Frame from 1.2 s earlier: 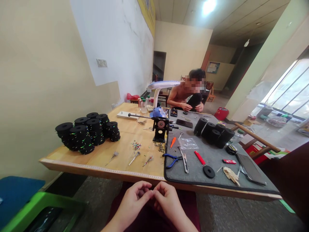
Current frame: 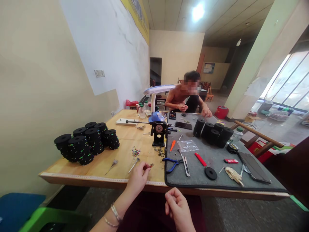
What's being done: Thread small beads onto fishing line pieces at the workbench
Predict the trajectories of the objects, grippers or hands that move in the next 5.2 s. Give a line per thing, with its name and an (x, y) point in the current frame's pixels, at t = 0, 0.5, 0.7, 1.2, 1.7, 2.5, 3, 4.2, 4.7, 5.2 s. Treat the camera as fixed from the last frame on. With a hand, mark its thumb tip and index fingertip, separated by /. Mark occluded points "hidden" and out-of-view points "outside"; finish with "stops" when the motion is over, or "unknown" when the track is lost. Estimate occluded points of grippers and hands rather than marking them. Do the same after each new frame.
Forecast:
small bundle of bead stoppers on thin wires: (150, 166) (157, 196) (156, 198) (155, 199) (154, 203) (153, 203) (154, 203) hidden hidden hidden
left hand: (149, 168)/(150, 170) (159, 198)/(154, 203) (160, 199)/(155, 206) (159, 199)/(155, 198) (158, 197)/(156, 201) (157, 197)/(155, 202) (158, 199)/(156, 202) (161, 206)/(159, 208) (161, 203)/(159, 207) (156, 193)/(155, 197)
right hand: (166, 191)/(167, 199) (158, 194)/(162, 201) (158, 195)/(161, 201) (159, 195)/(161, 202) (159, 196)/(162, 205) (156, 203)/(159, 211) (157, 200)/(161, 209) (163, 195)/(165, 202) (160, 198)/(161, 203) (162, 212)/(163, 213)

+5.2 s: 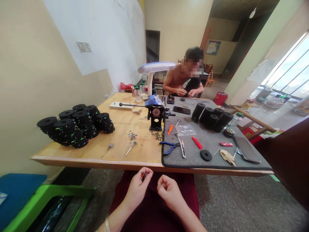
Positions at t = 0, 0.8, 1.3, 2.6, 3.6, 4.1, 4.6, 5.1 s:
small bundle of bead stoppers on thin wires: hidden (146, 180) (145, 179) hidden (146, 151) stops
grey stopper bundle with white stem: (131, 148) (131, 148) (131, 148) (131, 148) (132, 144) (145, 181) (148, 187) (148, 186)
left hand: (153, 173)/(152, 176) (158, 178)/(156, 181) (155, 175)/(153, 181) (154, 169)/(154, 175) (130, 146)/(134, 141) (148, 177)/(147, 177) (153, 183)/(151, 186) (154, 183)/(152, 184)
right hand: (159, 188)/(160, 189) (159, 183)/(162, 187) (153, 183)/(155, 186) (152, 173)/(155, 176) (161, 172)/(162, 175) (153, 176)/(157, 181) stops

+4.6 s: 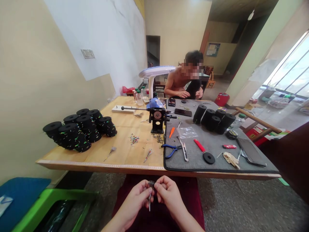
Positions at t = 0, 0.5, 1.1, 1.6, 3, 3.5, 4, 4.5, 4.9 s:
grey stopper bundle with white stem: (150, 191) (150, 190) (147, 188) (147, 187) (144, 185) (142, 181) (137, 185) (141, 182) (143, 177)
left hand: (155, 187)/(153, 190) (156, 187)/(154, 188) (154, 183)/(152, 187) (155, 182)/(152, 188) (154, 183)/(153, 188) (151, 178)/(150, 181) (146, 181)/(147, 181) (153, 179)/(150, 186) (155, 175)/(153, 182)
right hand: (153, 182)/(157, 186) (153, 182)/(158, 187) (151, 190)/(155, 196) (151, 190)/(155, 196) (154, 185)/(157, 188) (157, 193)/(158, 194) (158, 188)/(159, 190) (156, 188)/(155, 190) (149, 178)/(152, 179)

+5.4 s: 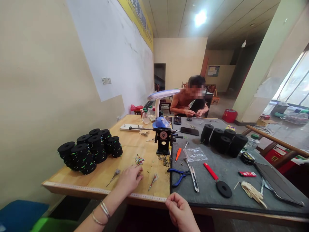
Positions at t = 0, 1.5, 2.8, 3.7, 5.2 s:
left hand: (140, 175)/(143, 173) (159, 227)/outside (153, 224)/(152, 229) (155, 226)/outside (155, 215)/(153, 226)
right hand: (167, 199)/(169, 204) (160, 224)/(162, 228) outside outside outside

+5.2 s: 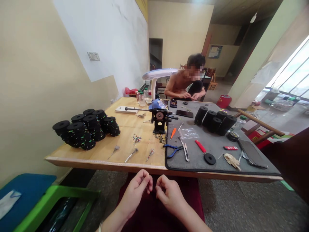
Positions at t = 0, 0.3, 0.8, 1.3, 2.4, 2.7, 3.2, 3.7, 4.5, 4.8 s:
grey stopper bundle with white stem: (132, 154) (132, 154) (132, 154) (132, 154) (150, 189) (153, 192) (154, 193) (150, 190) stops
left hand: (152, 176)/(151, 183) (149, 171)/(145, 177) (154, 177)/(152, 187) (154, 182)/(152, 191) (153, 185)/(151, 186) (157, 188)/(155, 190) (159, 189)/(156, 193) (159, 186)/(155, 191) (155, 183)/(153, 188) (154, 182)/(151, 188)
right hand: (158, 188)/(156, 190) (171, 184)/(167, 186) (180, 180)/(175, 181) (155, 191)/(156, 196) (156, 181)/(158, 187) (156, 182)/(158, 188) (154, 183)/(157, 189) (156, 183)/(158, 189) (154, 186)/(156, 193) (154, 185)/(157, 193)

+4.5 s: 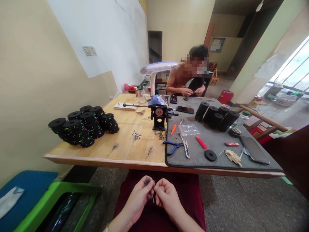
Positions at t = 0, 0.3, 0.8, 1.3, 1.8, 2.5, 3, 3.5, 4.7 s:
grey stopper bundle with white stem: (149, 186) (148, 186) (146, 183) (147, 182) (148, 184) (150, 186) (151, 190) (151, 189) (138, 185)
left hand: (155, 180)/(152, 185) (154, 179)/(151, 185) (152, 180)/(151, 184) (151, 181)/(151, 184) (150, 183)/(152, 187) (155, 185)/(155, 188) (158, 189)/(156, 190) (158, 189)/(156, 192) (147, 181)/(149, 178)
right hand: (153, 183)/(156, 190) (154, 183)/(157, 189) (153, 185)/(157, 191) (154, 186)/(156, 191) (156, 185)/(158, 190) (157, 180)/(158, 185) (159, 179)/(161, 186) (159, 180)/(161, 186) (160, 191)/(160, 191)

